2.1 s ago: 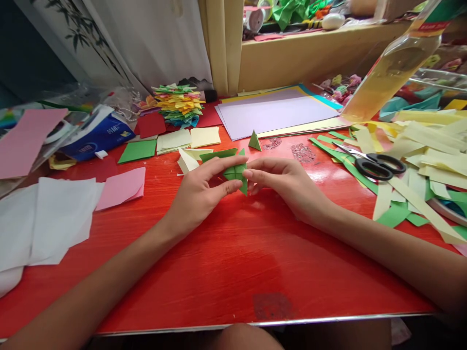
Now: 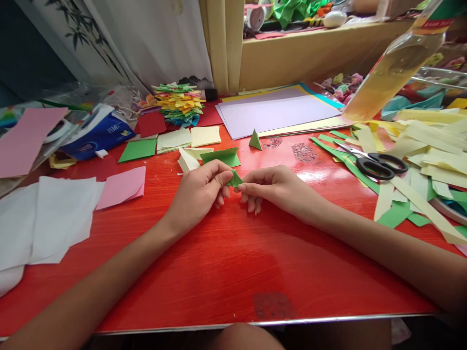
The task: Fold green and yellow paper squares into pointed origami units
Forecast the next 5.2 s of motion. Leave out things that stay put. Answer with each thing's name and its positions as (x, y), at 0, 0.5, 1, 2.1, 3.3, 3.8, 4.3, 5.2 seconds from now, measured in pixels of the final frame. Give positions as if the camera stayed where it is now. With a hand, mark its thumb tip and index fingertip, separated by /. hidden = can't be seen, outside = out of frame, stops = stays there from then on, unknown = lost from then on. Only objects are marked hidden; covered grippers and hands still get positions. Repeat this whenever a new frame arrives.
small green origami unit: (234, 180) (235, 195) (256, 150) (263, 149) stops
creased green paper square: (221, 157) (221, 157) (221, 157) (221, 157) (241, 180) (248, 183) (249, 184) (247, 194)
left hand: (235, 173)/(235, 182) (243, 182)/(236, 198) (191, 144)/(197, 142) (208, 158)/(210, 157) (224, 165)/(224, 165) (228, 187)/(240, 182) (229, 190)/(246, 184) (237, 174)/(240, 171)
right hand: (239, 188)/(244, 201) (238, 199)/(244, 212) (257, 158)/(262, 170) (252, 171)/(250, 154) (252, 168)/(239, 176) (254, 162)/(241, 170) (251, 168)/(240, 172) (244, 187)/(237, 183)

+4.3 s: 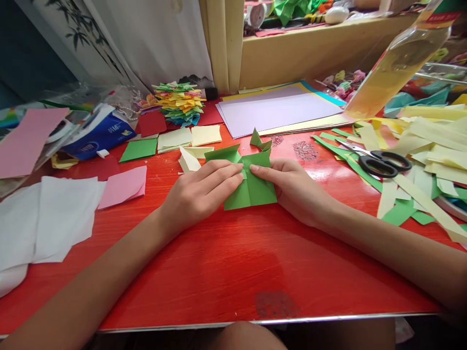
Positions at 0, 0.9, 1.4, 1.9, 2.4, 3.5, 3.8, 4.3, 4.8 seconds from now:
creased green paper square: (250, 183) (248, 193) (254, 183) (250, 191) (246, 193) (243, 197) (242, 197) (241, 198) (245, 200)
left hand: (230, 189)/(247, 182) (237, 173)/(241, 170) (240, 180)/(241, 162) (239, 175)/(238, 178) (235, 174)/(235, 176) (239, 174)/(237, 176) (239, 173)/(238, 176) (238, 173)/(237, 176) (240, 173)/(239, 180)
right hand: (252, 166)/(241, 171) (245, 186)/(237, 182) (251, 177)/(240, 160) (248, 181)/(238, 158) (251, 174)/(234, 166) (246, 178)/(233, 181) (246, 177)/(232, 181) (244, 177)/(231, 185) (245, 175)/(240, 191)

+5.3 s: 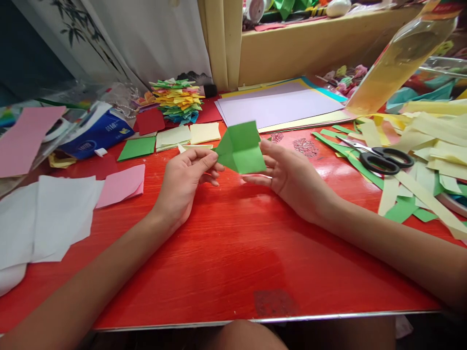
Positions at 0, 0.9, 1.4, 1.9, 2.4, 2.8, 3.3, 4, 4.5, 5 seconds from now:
creased green paper square: (242, 149) (255, 159) (246, 159) (241, 153) (241, 157) (241, 160) (241, 161) (239, 160) (239, 158) (239, 177)
left hand: (219, 155)/(220, 159) (237, 171)/(237, 146) (235, 174)/(236, 176) (233, 168)/(231, 169) (232, 172)/(230, 175) (233, 175)/(231, 180) (237, 177)/(234, 154) (239, 177)/(230, 147) (238, 175)/(235, 157) (228, 169)/(227, 166)
right hand: (260, 146)/(242, 151) (252, 165)/(257, 177) (253, 158)/(241, 166) (251, 161)/(237, 161) (250, 165)/(236, 162) (246, 173)/(235, 173) (246, 175)/(237, 172) (243, 178)/(236, 180) (245, 172)/(240, 173) (249, 165)/(239, 171)

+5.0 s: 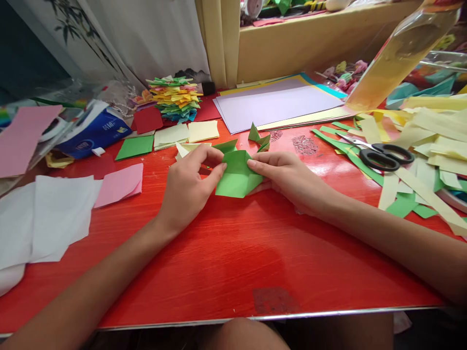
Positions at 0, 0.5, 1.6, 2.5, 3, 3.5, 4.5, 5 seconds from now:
creased green paper square: (237, 175) (244, 182) (244, 189) (251, 177) (224, 187) (235, 165) (243, 174) (243, 178)
left hand: (226, 167)/(225, 164) (226, 188)/(241, 180) (237, 178)/(243, 175) (230, 168)/(232, 157) (224, 156)/(226, 151) (236, 170)/(237, 157) (228, 163)/(237, 154) (229, 166)/(239, 164)
right hand: (247, 162)/(237, 169) (247, 161)/(237, 172) (246, 169)/(244, 183) (256, 157)/(254, 170) (245, 185)/(253, 199) (243, 164)/(237, 175) (255, 154)/(241, 150) (252, 157)/(243, 164)

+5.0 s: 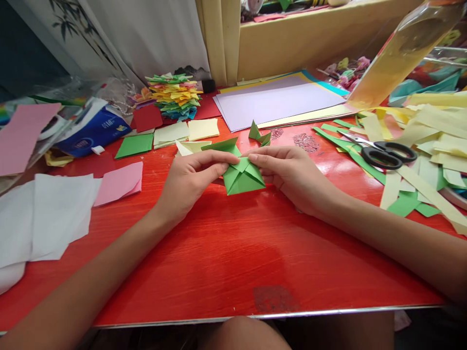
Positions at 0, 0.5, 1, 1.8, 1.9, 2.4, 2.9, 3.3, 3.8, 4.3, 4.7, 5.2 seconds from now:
creased green paper square: (243, 176) (238, 174) (243, 184) (247, 187) (248, 186) (252, 175) (241, 162) (243, 164) (244, 162) (241, 163) (229, 170) (236, 180)
left hand: (229, 164)/(240, 162) (231, 163)/(233, 159) (238, 168)/(237, 170) (243, 174)/(238, 176) (241, 173)/(238, 172) (240, 175)/(241, 161) (233, 169)/(234, 162) (230, 165)/(237, 165) (232, 165)/(239, 165) (236, 169)/(239, 157) (236, 167)/(233, 170) (237, 166)/(230, 170)
right hand: (253, 155)/(244, 162) (249, 160)/(238, 165) (246, 164)/(240, 179) (247, 166)/(242, 179) (249, 164)/(243, 178) (253, 155)/(250, 170) (247, 162)/(243, 166) (255, 162)/(250, 163) (250, 157)/(244, 146) (245, 165)/(242, 155) (240, 175)/(236, 178) (244, 169)/(242, 183)

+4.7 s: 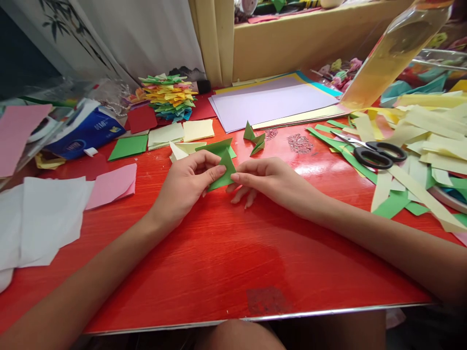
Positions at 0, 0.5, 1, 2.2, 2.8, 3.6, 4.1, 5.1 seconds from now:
creased green paper square: (222, 171) (229, 181) (233, 175) (230, 168) (229, 171) (229, 170) (229, 169) (229, 176)
left hand: (229, 168)/(226, 171) (230, 167)/(223, 171) (218, 161)/(220, 175) (224, 170)/(222, 166) (226, 170)/(228, 163) (223, 168)/(224, 167) (227, 167)/(227, 167) (230, 172)/(231, 173)
right hand: (233, 176)/(230, 180) (237, 171)/(235, 184) (242, 160)/(241, 176) (240, 162)/(236, 159) (235, 170)/(238, 162) (239, 164)/(233, 163) (239, 164)/(232, 166) (239, 170)/(233, 171)

